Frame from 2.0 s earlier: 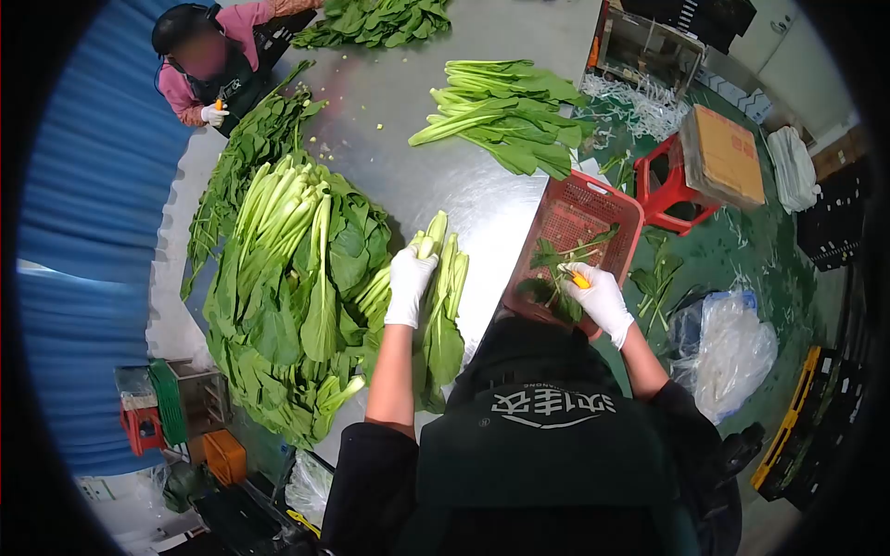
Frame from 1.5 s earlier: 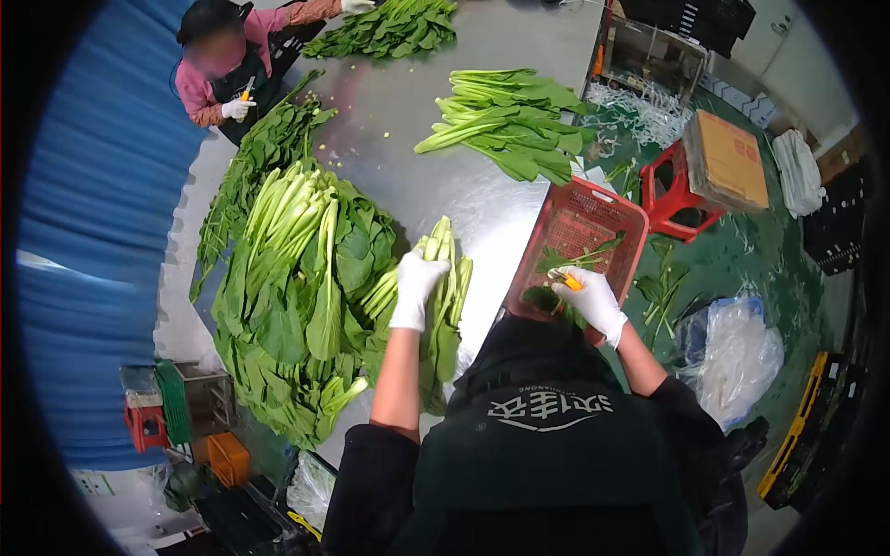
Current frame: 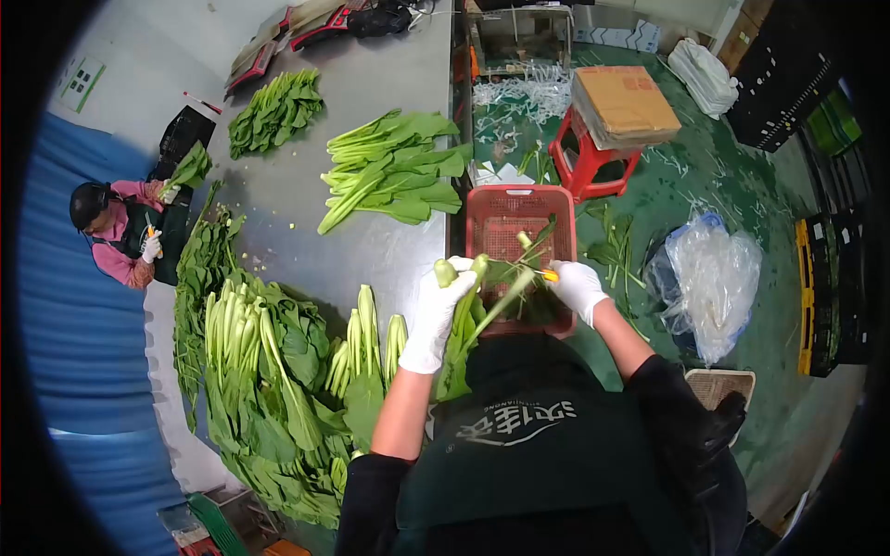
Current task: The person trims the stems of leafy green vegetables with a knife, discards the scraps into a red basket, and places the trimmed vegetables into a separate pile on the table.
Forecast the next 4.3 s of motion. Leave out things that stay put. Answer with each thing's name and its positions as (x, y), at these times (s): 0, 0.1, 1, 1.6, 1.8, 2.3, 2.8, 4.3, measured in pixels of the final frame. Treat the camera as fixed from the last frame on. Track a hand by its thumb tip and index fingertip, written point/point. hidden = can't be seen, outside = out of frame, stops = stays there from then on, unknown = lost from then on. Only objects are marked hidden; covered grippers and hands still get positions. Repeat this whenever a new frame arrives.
orange utility knife: (548, 275) (564, 271) (554, 282) (531, 284) (530, 282) (488, 260) (574, 255) (503, 272)
small bunch of leafy greens: (463, 317) (452, 310) (375, 171) (370, 189) (359, 173) (378, 278) (355, 166) (376, 165)
pair of leafy green stalks: hidden hidden hidden hidden hidden (331, 357) (331, 357) (437, 293)
loose green leaf with stem: (498, 310) (508, 314) (505, 290) (505, 290) (505, 290) hidden hidden hidden
loose green leaf with stem: hidden hidden hidden hidden hidden (467, 271) (560, 258) hidden
left hand: (470, 273)/(473, 267) (451, 259)/(456, 252) (314, 164)/(319, 162) (313, 191)/(322, 188) (309, 165)/(314, 167) (377, 239)/(381, 236) (306, 169)/(313, 174) (488, 298)/(484, 285)
right hand: (544, 281)/(546, 274) (559, 273)/(564, 269) (545, 287)/(550, 276) (521, 290)/(527, 276) (518, 283)/(522, 272) (474, 280)/(470, 272) (563, 270)/(566, 261) (483, 290)/(472, 276)

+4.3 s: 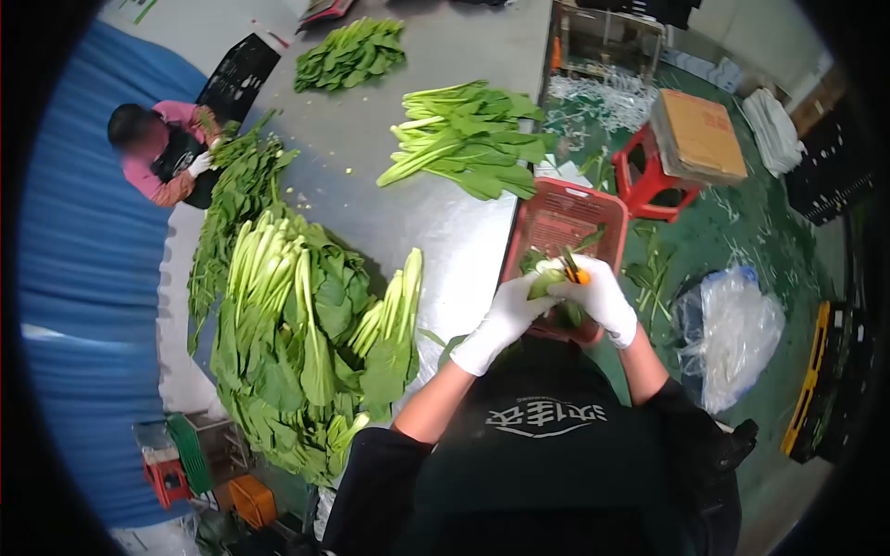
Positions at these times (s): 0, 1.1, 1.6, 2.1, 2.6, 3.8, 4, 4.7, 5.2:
orange utility knife: (577, 275) (563, 295) (601, 292) (606, 277) (613, 287) (560, 279) (589, 287) (555, 289) (567, 294)
pair of leafy green stalks: (540, 286) (521, 301) (521, 332) (472, 242) (466, 162) (473, 136) (473, 136) hidden hidden
leafy green stalk: (405, 317) (405, 317) (405, 317) (405, 317) hidden (521, 276) (553, 282) (291, 300) (310, 294)
leafy green stalk: hidden hidden hidden hidden hidden (314, 314) (314, 314) (306, 280) (334, 299)
left hand: (553, 297)/(551, 282) (529, 308)/(522, 283) (526, 322)/(523, 291) (372, 213)/(381, 203) (380, 152)/(385, 148) (528, 285)/(525, 271) (546, 293)/(544, 274) (315, 273)/(298, 276) (330, 270)/(316, 268)
right hand: (554, 288)/(546, 272) (563, 299)/(559, 277) (592, 297)/(595, 292) (593, 278)/(597, 266) (601, 283)/(602, 278) (558, 284)/(554, 266) (587, 290)/(586, 284) (545, 294)/(548, 280) (555, 299)/(558, 284)

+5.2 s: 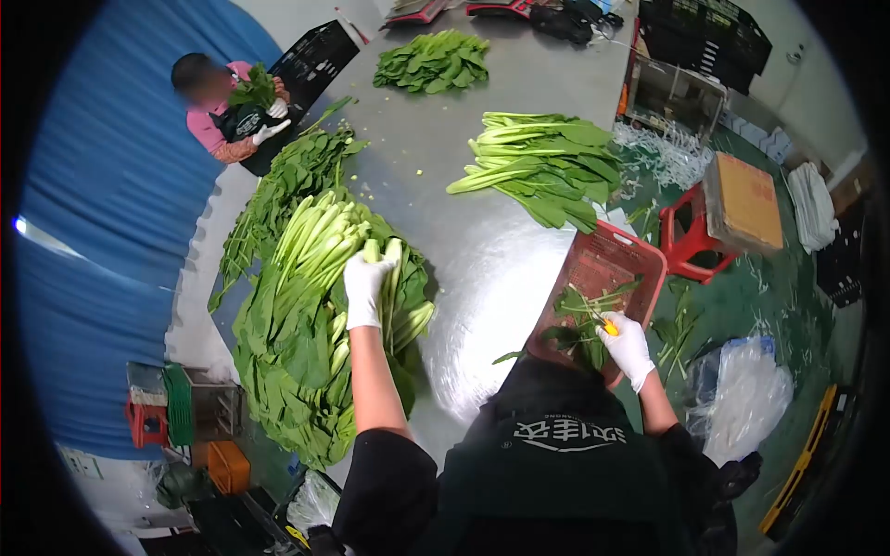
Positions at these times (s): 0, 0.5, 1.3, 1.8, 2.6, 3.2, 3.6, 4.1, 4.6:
orange utility knife: (609, 327) (622, 332) (658, 315) (662, 292) (662, 335) (618, 316) (582, 304) (537, 316) (581, 331)
leafy green stalk: (371, 278) (485, 281) (623, 318) (615, 300) (553, 128) (531, 138) hidden hidden hidden
leafy green stalk: (389, 289) (494, 278) (622, 322) (616, 309) (559, 123) (535, 130) hidden hidden hidden
leafy green stalk: hidden hidden (397, 342) (397, 342) (397, 342) (397, 342) (397, 342) (391, 351) (413, 361)
left hand: (389, 260)/(374, 256) (489, 285)/(474, 277) (604, 317)/(603, 307) (591, 283)/(589, 272) (467, 116)/(477, 121) (440, 240)/(429, 223) (311, 330)/(298, 321) (419, 342)/(414, 325) (469, 345)/(463, 333)
right hand: (597, 330)/(603, 316) (610, 334)/(615, 320) (640, 319)/(640, 309) (649, 296)/(652, 275) (653, 333)/(659, 325) (606, 320)/(612, 307) (571, 312)/(573, 296) (531, 325)/(530, 311) (570, 336)/(573, 322)

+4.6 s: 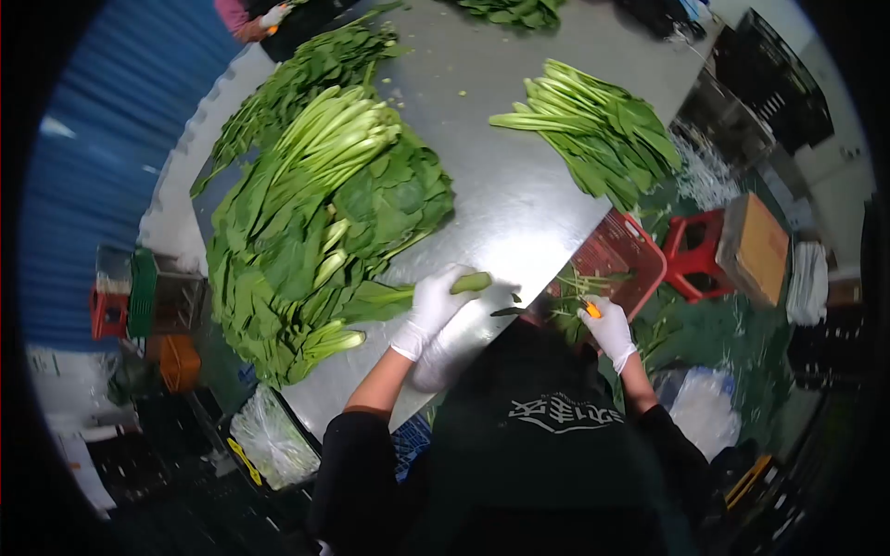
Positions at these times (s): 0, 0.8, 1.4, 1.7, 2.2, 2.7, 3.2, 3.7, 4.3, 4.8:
orange utility knife: (591, 309) (640, 323) (679, 280) (711, 309) (627, 312) (523, 296) (613, 298) (594, 294) (622, 310) (650, 327)
leafy green stalk: (410, 293) (605, 310) (612, 288) (589, 157) (593, 143) (593, 143) hidden hidden hidden hidden
leafy green stalk: (323, 347) (323, 347) (323, 347) (323, 347) (323, 347) (323, 347) (341, 344) (451, 297) (577, 296) (616, 309)
leafy green stalk: hidden (344, 319) (344, 319) (344, 319) (344, 319) (344, 319) (352, 313) (423, 294) (454, 286) (454, 286)
loose green leaf with stem: hidden hidden (631, 315) (648, 305) (607, 295) hidden hidden hidden hidden hidden
left hand: (479, 291)/(477, 276) (626, 324)/(636, 304) (652, 288)/(657, 263) (559, 86)/(561, 88) (495, 250)/(494, 237) (335, 374)/(318, 348) (345, 341)/(341, 331) (483, 283)/(473, 249) (598, 305)/(597, 285) (627, 322)/(628, 306)
right hand: (580, 311)/(585, 297) (630, 323)/(630, 317) (659, 281)/(669, 278) (694, 301)/(715, 295) (614, 313)/(623, 303) (522, 306)/(521, 282) (605, 306)/(610, 291) (586, 300)/(593, 287) (613, 309)/(618, 292) (641, 326)/(644, 316)

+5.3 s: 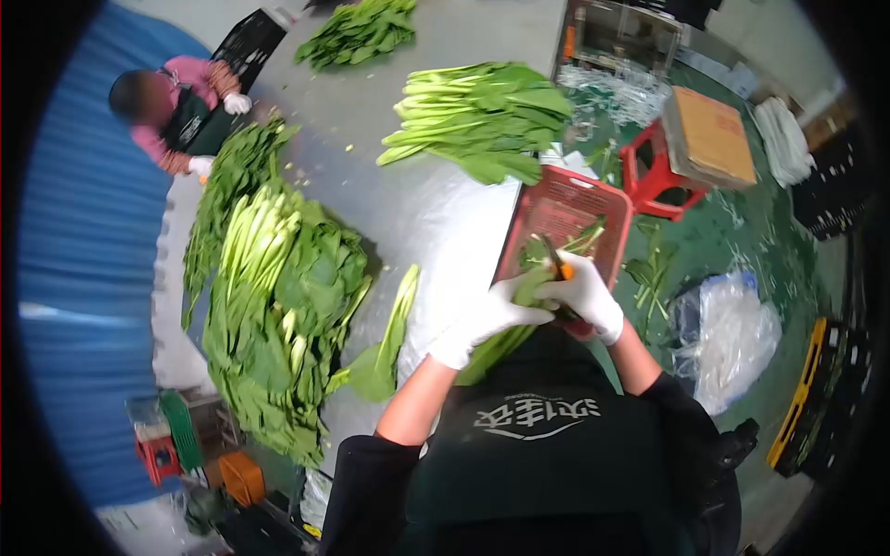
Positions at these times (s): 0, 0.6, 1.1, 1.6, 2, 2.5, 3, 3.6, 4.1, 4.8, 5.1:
orange utility knife: (562, 267) (563, 276) (569, 291) (560, 260) (656, 246) (602, 294) (572, 276) (288, 302) (267, 287) (351, 312) (479, 316)
leafy green stalk: (509, 313) (429, 298) (476, 319) (495, 315) (432, 233) (458, 88) (434, 110) hidden hidden hidden hidden
leafy green stalk: (389, 334) (443, 288) (503, 313) (523, 302) (445, 206) (462, 71) (437, 94) hidden hidden hidden hidden
large bundle of leafy greens: (250, 264) (250, 264) (250, 264) (250, 264) (250, 264) (250, 264) (259, 268) (266, 274) (262, 280) (290, 304) (395, 320)
left hand: (547, 314)/(551, 277) (443, 294)/(432, 281) (506, 315)/(509, 298) (522, 294)/(529, 269) (382, 177)/(392, 175) (420, 89)/(414, 80) (289, 246)/(239, 233) (224, 256)/(223, 262) (231, 259)/(235, 256) (277, 322)/(264, 295) (388, 326)/(359, 302)
right hand: (537, 292)/(543, 281) (551, 281)/(554, 261) (563, 298)/(561, 281) (534, 272)/(538, 273) (636, 246)/(657, 230) (593, 299)/(603, 286) (561, 284)/(566, 268) (275, 313)/(276, 300) (253, 294)/(258, 282) (330, 320)/(335, 295) (471, 330)/(469, 323)

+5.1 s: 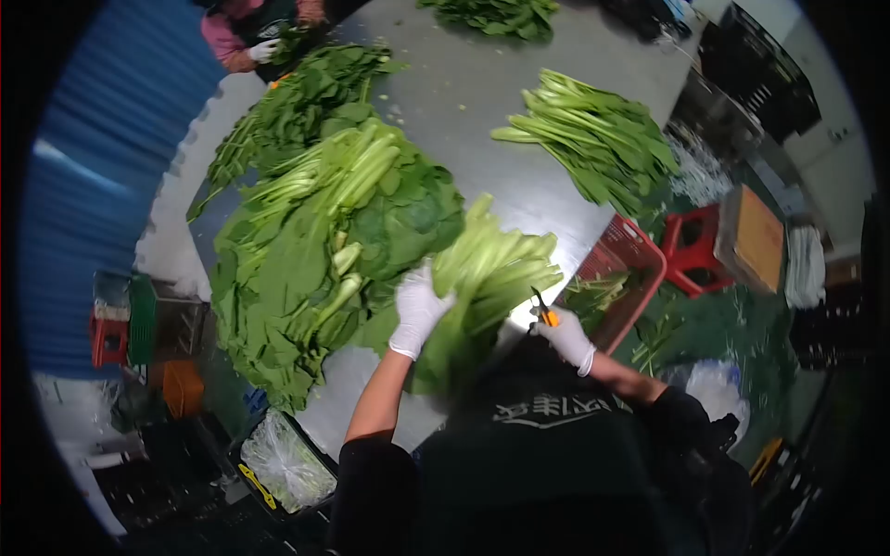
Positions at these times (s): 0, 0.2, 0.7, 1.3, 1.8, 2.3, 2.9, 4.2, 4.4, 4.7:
orange utility knife: (548, 316) (584, 305) (607, 318) (650, 305) (710, 316) (702, 329) (682, 317) (676, 326) (667, 331) (658, 340)
large bundle of leafy greens: (466, 292) (478, 290) (528, 283) stops
small bunch of leafy greens: hidden hidden (537, 290) (568, 294) (661, 305) (656, 307) (542, 278) (615, 265) (604, 213) (613, 133)
left hand: (454, 295)/(432, 261) (453, 284)/(434, 254) (490, 245)/(490, 245) (602, 263)/(598, 265) (672, 319)/(680, 296) (673, 318)/(677, 301) (567, 282)/(555, 257) (589, 184)/(583, 183) (553, 139)/(551, 142) (561, 93)/(554, 94)
right hand: (537, 326)/(535, 319) (569, 312)/(566, 306) (597, 321)/(596, 310) (636, 305)/(634, 295) (700, 303)/(692, 297) (694, 330)/(705, 315) (675, 321)/(676, 320) (670, 325)/(673, 321) (662, 328)/(665, 325) (652, 337)/(657, 335)

